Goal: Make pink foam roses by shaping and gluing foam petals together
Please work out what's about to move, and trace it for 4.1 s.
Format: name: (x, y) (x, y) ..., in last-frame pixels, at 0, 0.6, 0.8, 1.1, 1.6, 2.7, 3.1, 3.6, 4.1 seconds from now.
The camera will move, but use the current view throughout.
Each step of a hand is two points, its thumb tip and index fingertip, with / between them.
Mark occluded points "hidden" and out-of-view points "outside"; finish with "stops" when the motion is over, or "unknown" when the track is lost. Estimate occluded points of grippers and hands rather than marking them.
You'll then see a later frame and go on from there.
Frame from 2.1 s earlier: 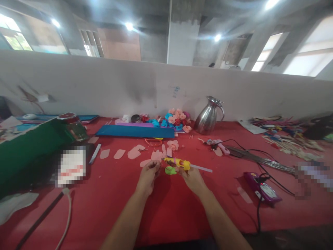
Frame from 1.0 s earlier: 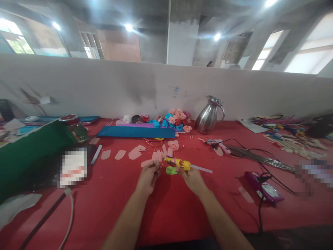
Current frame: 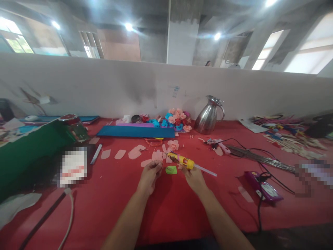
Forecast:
yellow hot glue gun: (185, 162) (189, 161) (188, 161) (199, 159) (202, 156) (187, 165) (201, 157) (206, 164) (206, 164)
thin pink stem: (160, 162) (159, 163) (157, 161) (156, 161) (155, 157) (163, 164) (147, 155) (146, 154) (149, 153)
left hand: (164, 164)/(162, 166) (164, 162)/(161, 165) (161, 160)/(160, 162) (159, 160)/(159, 161) (159, 160)/(158, 163) (167, 165)/(165, 165) (150, 157)/(148, 158) (148, 158)/(147, 159) (154, 157)/(153, 159)
right hand: (179, 165)/(177, 166) (181, 163)/(181, 165) (184, 162)/(185, 163) (201, 162)/(202, 159) (196, 157)/(195, 158) (181, 168)/(180, 172) (204, 163)/(204, 159) (165, 158)/(166, 158) (164, 153)/(165, 155)

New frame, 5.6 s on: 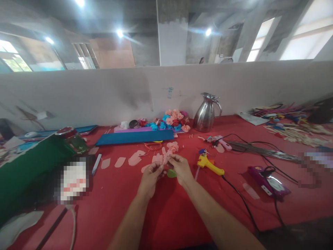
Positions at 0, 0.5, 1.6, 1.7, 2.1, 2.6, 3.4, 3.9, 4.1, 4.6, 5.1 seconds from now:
thin pink stem: (163, 165) (164, 166) (159, 162) (159, 162) (157, 160) (157, 161) (158, 162) stops
pink foam petal: (166, 160) (166, 160) (158, 157) (158, 156) (158, 156) (157, 157) (158, 159) stops
left hand: (166, 166)/(164, 166) (166, 166)/(164, 167) (159, 163)/(158, 161) (159, 163)/(158, 161) (157, 162)/(157, 160) (157, 162)/(157, 161) (159, 164)/(158, 161) (160, 164)/(159, 162) (158, 163)/(158, 159) (159, 164)/(156, 158) (159, 164)/(158, 162)
right hand: (168, 157)/(167, 157) (167, 157)/(167, 158) (160, 166)/(160, 164) (159, 166)/(159, 165) (159, 165)/(159, 167) (159, 167)/(159, 168) (161, 163)/(161, 167) (161, 165)/(163, 169) stops

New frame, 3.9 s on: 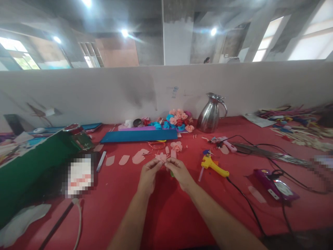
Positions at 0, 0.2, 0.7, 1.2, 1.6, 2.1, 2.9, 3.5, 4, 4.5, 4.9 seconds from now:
right hand: (165, 164)/(167, 168) (165, 164)/(167, 168) (165, 164)/(167, 168) (165, 165)/(166, 169) (164, 165)/(163, 166) (165, 164)/(163, 165) (164, 165)/(162, 166) (163, 166)/(160, 167) stops

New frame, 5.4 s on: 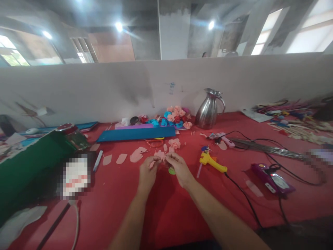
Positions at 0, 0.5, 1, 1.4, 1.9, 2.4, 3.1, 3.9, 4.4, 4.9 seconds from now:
thin pink stem: (160, 160) (159, 162) (162, 161) (159, 161) (159, 162) (160, 162) (166, 161) (166, 168) (152, 166) (139, 166)
left hand: (160, 161)/(161, 160) (161, 161)/(162, 161) (161, 160)/(160, 159) (158, 159)/(158, 158) (158, 159)/(158, 156) (159, 160)/(161, 160) (168, 161)/(168, 160) (166, 168)/(167, 167) (155, 165)/(159, 165) (139, 173)/(142, 173)
right hand: (166, 156)/(166, 162) (171, 154)/(169, 157) (160, 165)/(159, 165) (160, 167)/(158, 168) (161, 167)/(157, 168) (161, 163)/(159, 166) (166, 166)/(164, 166) (169, 174)/(162, 171) (210, 167)/(209, 156) (211, 161)/(208, 159)

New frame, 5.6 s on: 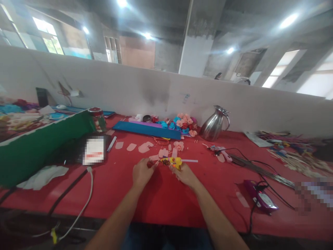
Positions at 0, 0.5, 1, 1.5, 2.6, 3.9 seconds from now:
yellow hot glue gun: (174, 162) (169, 163) (168, 160) (169, 156) (166, 160) hidden
right hand: (169, 166)/(170, 169) (165, 167)/(164, 167) (163, 165)/(166, 167) (165, 160)/(170, 165) (163, 165)/(164, 167) unknown

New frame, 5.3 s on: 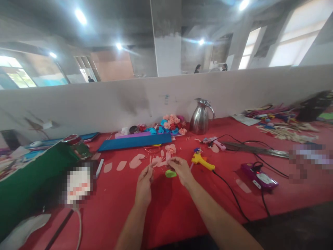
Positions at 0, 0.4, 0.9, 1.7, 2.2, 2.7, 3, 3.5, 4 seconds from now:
thin pink stem: (150, 162) (155, 174) (156, 175) (158, 173) (162, 173) (162, 173) (163, 175) (168, 185) (159, 172)
pink foam petal: (163, 164) (161, 170) (161, 172) (162, 168) (164, 169) (164, 169) (165, 170) (166, 171) (159, 170)
left hand: (153, 167)/(155, 163) (155, 177)/(158, 170) (157, 177)/(159, 175) (159, 174)/(160, 172) (162, 174)/(163, 173) (162, 174)/(163, 174) (160, 170)/(163, 172) (166, 173)/(167, 173) (158, 170)/(159, 169)
right hand: (168, 162)/(168, 162) (165, 166)/(164, 166) (164, 168)/(163, 168) (165, 165)/(163, 165) (167, 163)/(163, 166) (165, 166)/(164, 167) (165, 167)/(164, 170) (165, 165)/(165, 166) (160, 174)/(159, 176)

